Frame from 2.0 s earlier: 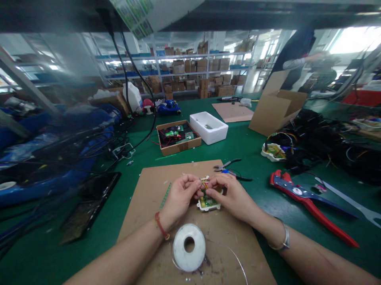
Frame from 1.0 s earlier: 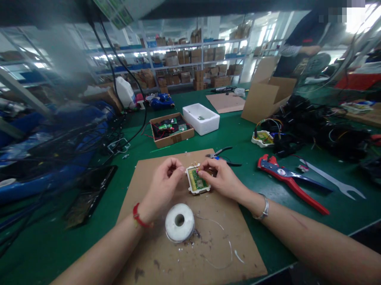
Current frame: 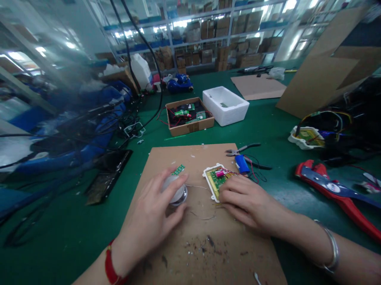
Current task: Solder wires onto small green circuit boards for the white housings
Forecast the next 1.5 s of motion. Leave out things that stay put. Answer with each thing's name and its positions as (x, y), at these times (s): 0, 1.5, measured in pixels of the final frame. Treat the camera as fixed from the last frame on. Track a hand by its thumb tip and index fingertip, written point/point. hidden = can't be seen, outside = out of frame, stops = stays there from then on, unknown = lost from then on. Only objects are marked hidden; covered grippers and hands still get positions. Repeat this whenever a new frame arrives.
white housing with green circuit board and wires: (218, 181) (240, 176)
left hand: (180, 200)/(187, 178) (224, 221)/(232, 222)
right hand: (225, 202)/(223, 206) (238, 191)/(240, 193)

